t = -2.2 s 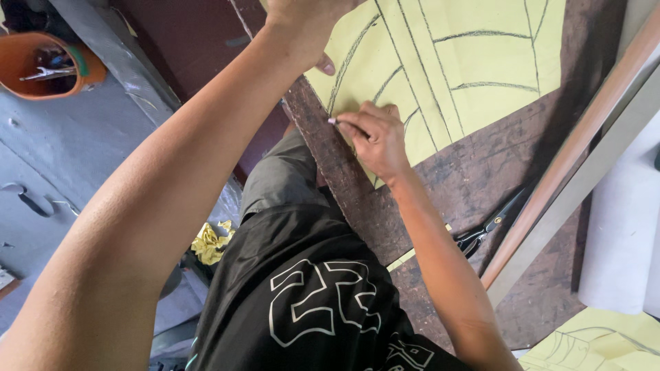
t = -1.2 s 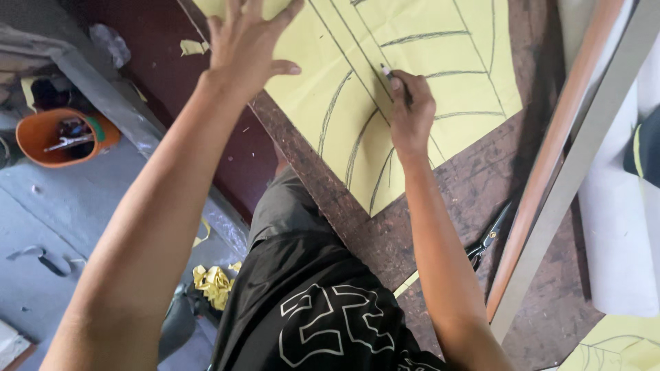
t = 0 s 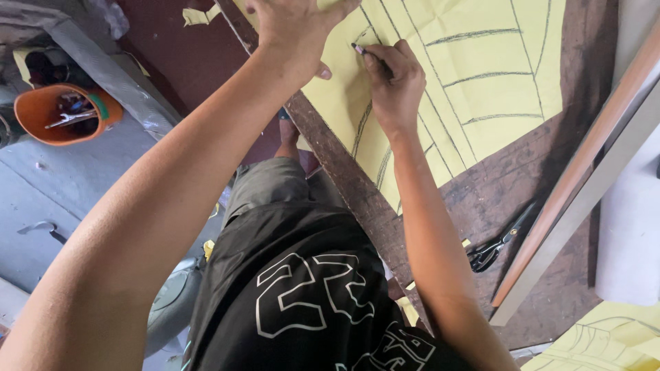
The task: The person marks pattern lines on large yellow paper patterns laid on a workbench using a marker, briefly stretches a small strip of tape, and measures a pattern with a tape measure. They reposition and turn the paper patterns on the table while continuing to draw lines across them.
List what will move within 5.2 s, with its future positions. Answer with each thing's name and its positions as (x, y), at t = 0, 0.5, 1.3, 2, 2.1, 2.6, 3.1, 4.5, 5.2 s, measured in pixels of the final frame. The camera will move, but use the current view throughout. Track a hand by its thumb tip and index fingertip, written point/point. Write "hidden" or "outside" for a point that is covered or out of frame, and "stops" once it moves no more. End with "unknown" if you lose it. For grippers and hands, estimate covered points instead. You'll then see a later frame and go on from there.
small black marker with white tip: (371, 59) (358, 84) (359, 75) (352, 91) (348, 109) (399, 94) (364, 22) (420, 150) (311, 88)
left hand: (324, 79)/outside (321, 76)/(335, 10) (321, 79)/outside (323, 80)/outside (323, 82)/outside (327, 55)/outside (302, 47)/outside outside outside
right hand: (367, 56)/(369, 50) (355, 83)/(354, 76) (354, 70)/(353, 64) (346, 85)/(346, 80) (340, 106)/(342, 104) (398, 98)/(397, 84) (367, 30)/(367, 17) (412, 155)/(418, 135) (317, 85)/(312, 70)

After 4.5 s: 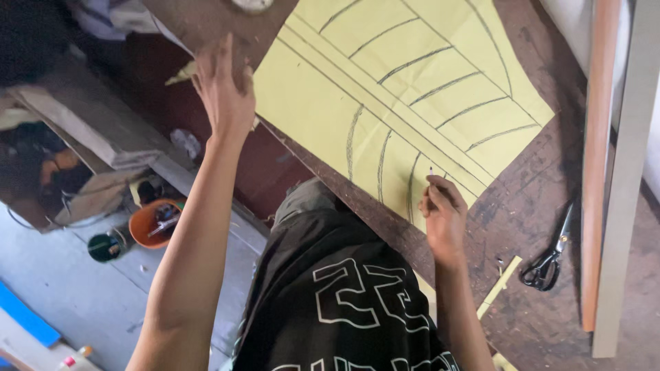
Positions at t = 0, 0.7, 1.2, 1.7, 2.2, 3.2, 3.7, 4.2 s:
small black marker with white tip: (437, 183) (331, 159) (266, 124) (364, 149) (368, 148) (326, 142) (331, 127) (331, 125)
silver tape measure: (252, 3) outside (237, 96) (256, 55) (261, 51) (258, 46) stops
left hand: (250, 69)/(228, 30) (243, 0)/outside (229, 110)/(280, 89) (253, 72)/(278, 68) stops
right hand: (431, 189)/(431, 172) (335, 156)/(329, 147) (244, 112)/(255, 119) (361, 132)/(364, 133) (365, 134)/(369, 137) (316, 140)/(328, 129) (328, 127)/(336, 120) (330, 122)/(334, 115)

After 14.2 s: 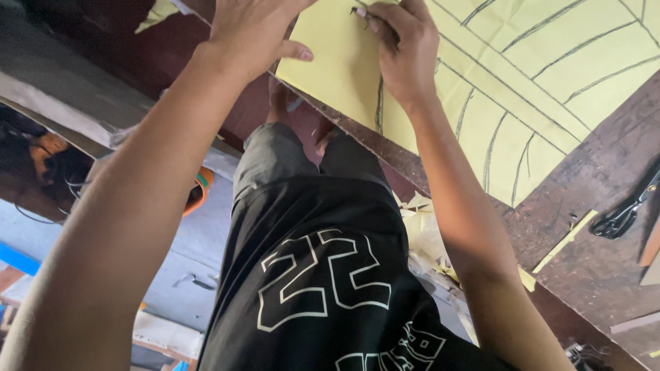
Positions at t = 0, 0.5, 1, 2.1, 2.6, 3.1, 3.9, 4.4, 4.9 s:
yellow paper pattern with curved lines: (480, 57) (480, 57) (480, 57) (480, 57) (480, 57) (480, 57) (480, 27) (469, 67) (486, 64)
small black marker with white tip: (373, 20) (400, 26) hidden (364, 36) (362, 81) (449, 74) (457, 154) (460, 189) (478, 166)
right hand: (377, 20)/(374, 7) (382, 14)/(393, 18) (388, 14)/(397, 20) (375, 36)/(366, 33) (359, 74)/(357, 77) (453, 72)/(441, 75) (463, 187)/(489, 177) (426, 187)/(463, 173) (428, 170)/(482, 148)

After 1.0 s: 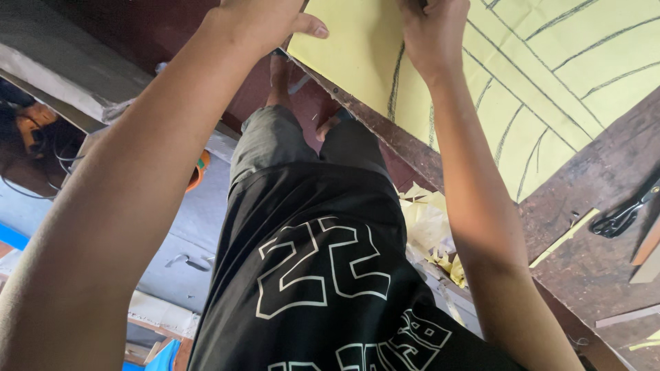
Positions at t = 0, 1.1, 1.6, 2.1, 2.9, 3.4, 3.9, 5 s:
yellow paper pattern with curved lines: (497, 57) (497, 57) (497, 57) (497, 57) (504, 11) (489, 54) (507, 51) (498, 55)
small black marker with white tip: hidden (380, 15) (375, 63) (467, 61) (466, 145) (465, 181) (486, 159) (529, 170)
left hand: (324, 34)/(304, 7) (323, 37)/(306, 1) (325, 38)/outside (319, 35)/outside (464, 86)/(519, 17) (465, 104)/(495, 48) (431, 52)/outside (300, 123)/(300, 106)
right hand: outside (391, 15)/(383, 11) (372, 56)/(370, 59) (472, 58)/(459, 61) (468, 180)/(495, 171) (431, 178)/(470, 166) (435, 161)/(493, 140) (525, 156)/(561, 152)

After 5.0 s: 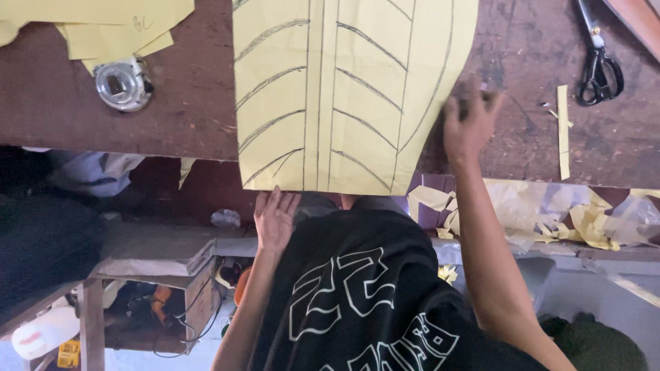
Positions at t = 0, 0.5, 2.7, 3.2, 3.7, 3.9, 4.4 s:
yellow paper pattern with curved lines: (345, 72) (345, 72) (357, 29) (364, 27) (374, 55) (386, 45) (371, 64)
narrow yellow paper strip: (563, 132) (563, 132) (563, 132) (528, 103) (617, 49) (659, 21) (659, 21)
left hand: (276, 193)/(274, 183) (291, 226)/(287, 215) (398, 92)/(384, 62) (416, 108)/(399, 85) (420, 104)/(397, 84) (452, 107)/(428, 84) (382, 133)/(378, 101)
right hand: (450, 99)/(474, 75) (465, 98)/(478, 79) (499, 127)/(505, 121) (522, 119)/(524, 106) (625, 23)/(641, 16) outside (482, 96)/(479, 60)

